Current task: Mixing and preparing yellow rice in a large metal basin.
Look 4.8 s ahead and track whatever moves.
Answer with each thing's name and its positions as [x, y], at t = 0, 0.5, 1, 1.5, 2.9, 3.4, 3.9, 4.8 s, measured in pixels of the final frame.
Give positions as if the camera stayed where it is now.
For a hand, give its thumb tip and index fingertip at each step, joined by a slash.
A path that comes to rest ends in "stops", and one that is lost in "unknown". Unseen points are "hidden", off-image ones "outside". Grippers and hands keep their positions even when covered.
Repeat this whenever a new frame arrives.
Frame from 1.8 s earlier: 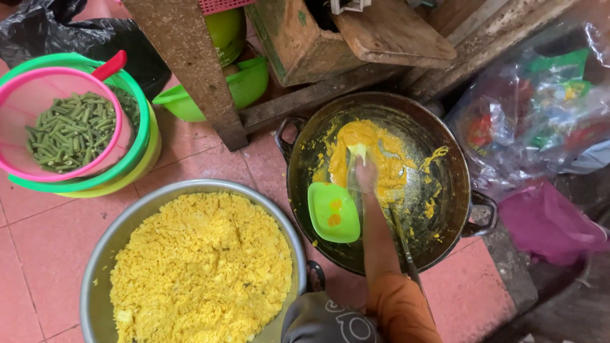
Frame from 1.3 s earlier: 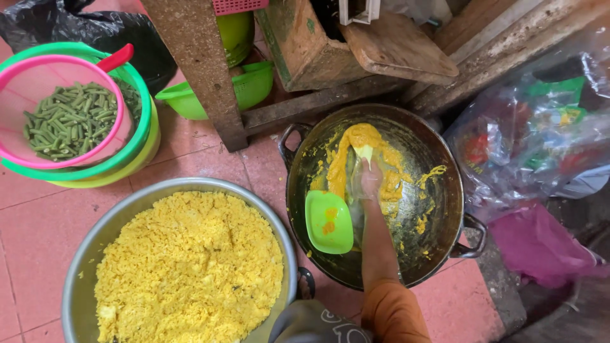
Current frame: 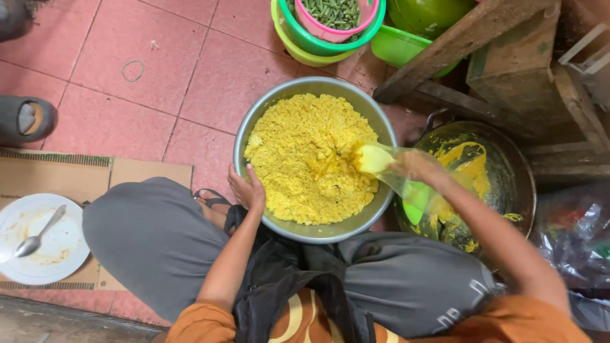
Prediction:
pale yellow plastic rice paddle: [376, 159] [307, 196] [306, 187] [277, 142] [329, 149] [358, 140] [315, 184] [334, 205]
left hand: [249, 166]/[230, 164] [246, 166]/[232, 164] [242, 164]/[229, 162] [225, 173]/[237, 169] [229, 162]/[236, 166] stops
right hand: [388, 164]/[392, 162] [315, 208]/[316, 200] [308, 211]/[306, 210] [283, 160]/[286, 160] [321, 168]/[322, 174] [323, 182]/[326, 191] [325, 195]/[323, 192] [347, 211]/[348, 203]

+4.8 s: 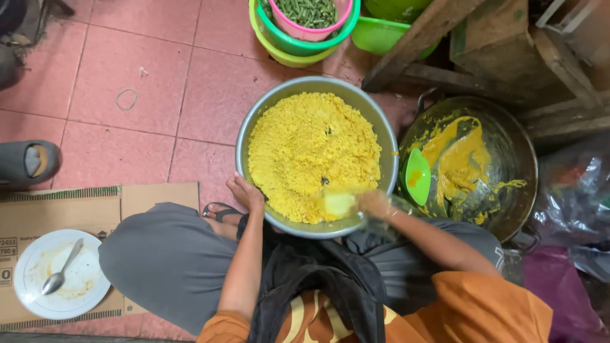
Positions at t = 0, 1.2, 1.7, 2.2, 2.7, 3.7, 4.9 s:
pale yellow plastic rice paddle: [339, 203] [363, 178] [306, 222] [292, 202] [355, 160] [290, 216] [326, 134]
left hand: [235, 173]/[238, 176] [233, 179]/[235, 182] [231, 179]/[239, 180] stops
right hand: [353, 208]/[352, 200] [373, 188]/[374, 189] [324, 225]/[331, 224] [304, 212]/[300, 210] [362, 168]/[371, 168] [297, 220]/[301, 218] [326, 149]/[340, 142]

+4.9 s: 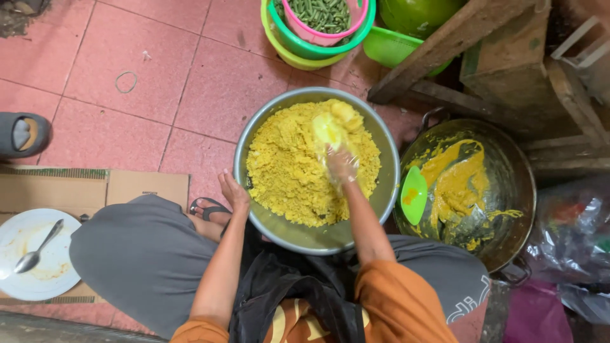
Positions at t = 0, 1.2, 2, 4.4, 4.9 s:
pale yellow plastic rice paddle: [327, 131] [327, 182] [309, 192] [443, 166] [502, 156]
left hand: [223, 170]/[233, 170] [223, 168]/[230, 172] [219, 174]/[226, 173] [238, 165]/[239, 163] [232, 157]/[233, 157]
right hand: [326, 148]/[341, 141] [328, 188]/[339, 195] [315, 204]/[327, 203] [439, 176]/[438, 174] [489, 176]/[491, 168]

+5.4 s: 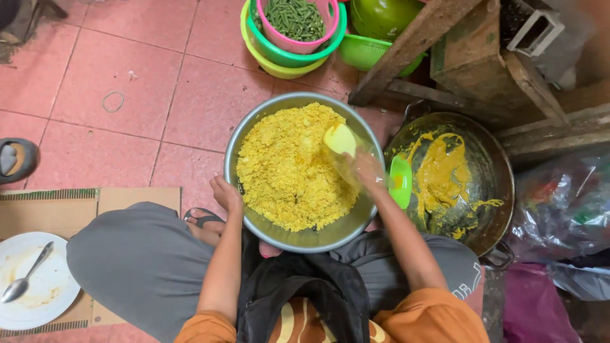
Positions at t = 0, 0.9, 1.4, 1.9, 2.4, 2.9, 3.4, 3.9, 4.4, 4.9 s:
pale yellow plastic rice paddle: [341, 141] [316, 192] [295, 165] [310, 179] [291, 168] [300, 129] [294, 132] [280, 209] [340, 159] [339, 193]
large metal basin of yellow rice: [305, 172] [305, 172] [305, 172] [305, 172] [305, 172] [305, 172] [305, 172] [305, 172] [290, 159] [299, 165]
left hand: [215, 174]/[223, 179] [212, 171]/[220, 174] [213, 172]/[220, 177] [214, 170]/[221, 175] [214, 169]/[219, 175] [213, 167]/[217, 173] [206, 163]/[215, 168] [205, 160]/[212, 164] [222, 202]/[210, 199] [230, 202]/[216, 189]
right hand: [343, 155]/[355, 156] [323, 197]/[325, 203] [304, 179]/[309, 179] [321, 187]/[327, 201] [296, 179]/[303, 191] [303, 144]/[304, 154] [299, 146]/[306, 155] [287, 217]/[291, 209] [350, 182]/[352, 178] [334, 209]/[336, 210]

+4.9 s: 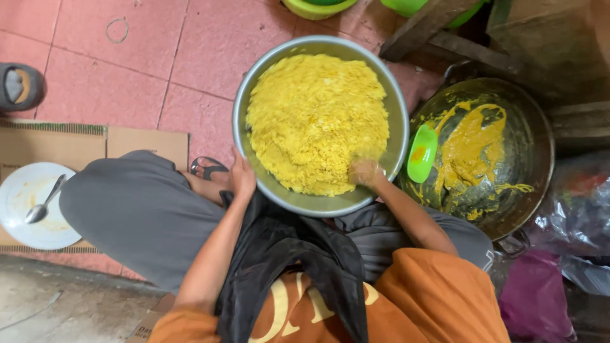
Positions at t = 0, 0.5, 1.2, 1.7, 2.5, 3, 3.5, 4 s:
pale yellow plastic rice paddle: [360, 158] [337, 153] [299, 144] [306, 122] [362, 149] [324, 135] [319, 110] [356, 143]
large metal basin of yellow rice: [321, 126] [336, 134] [338, 139] stops
left hand: [246, 158]/[232, 143] [252, 133]/[246, 117] [249, 136]/[248, 122] [248, 135]/[246, 121] [259, 133]/[251, 119] stops
right hand: [352, 175]/[354, 176] [316, 191]/[322, 196] [316, 155]/[309, 156] [312, 137]/[322, 134] [372, 158]/[379, 165] [331, 146]/[331, 155] [313, 124]/[317, 134] [366, 158]/[361, 157]

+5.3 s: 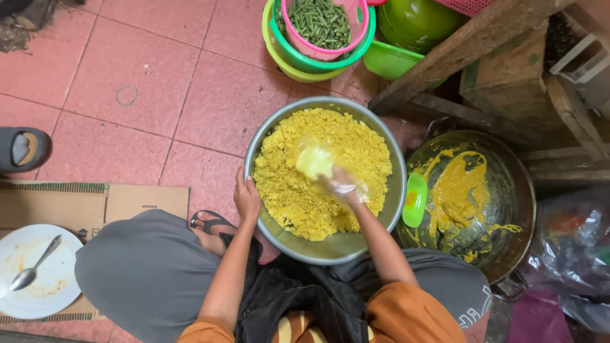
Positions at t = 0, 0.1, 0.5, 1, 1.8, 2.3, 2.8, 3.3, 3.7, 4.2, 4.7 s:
pale yellow plastic rice paddle: [315, 162] [319, 167] [329, 139] [366, 137] [286, 167] [351, 148] [323, 165] [287, 165] [310, 202] [318, 197] [362, 177]
left hand: [248, 177]/[240, 165] [247, 177]/[240, 165] [245, 177]/[237, 165] [243, 179]/[235, 167] [241, 178]/[232, 166] [242, 177]/[234, 165] [243, 176]/[235, 163] [241, 171]/[233, 158] [182, 157]/[223, 124] [166, 181]/[211, 136] [236, 186]/[252, 180]
right hand: [320, 173]/[324, 165] [322, 176]/[329, 174] [335, 149]/[337, 157] [355, 149]/[355, 152] [292, 173]/[301, 171] [349, 165]/[356, 164] [329, 177]/[340, 170] [290, 173]/[292, 172] [320, 208]/[325, 203] [325, 207]/[334, 200] [376, 186]/[378, 184]

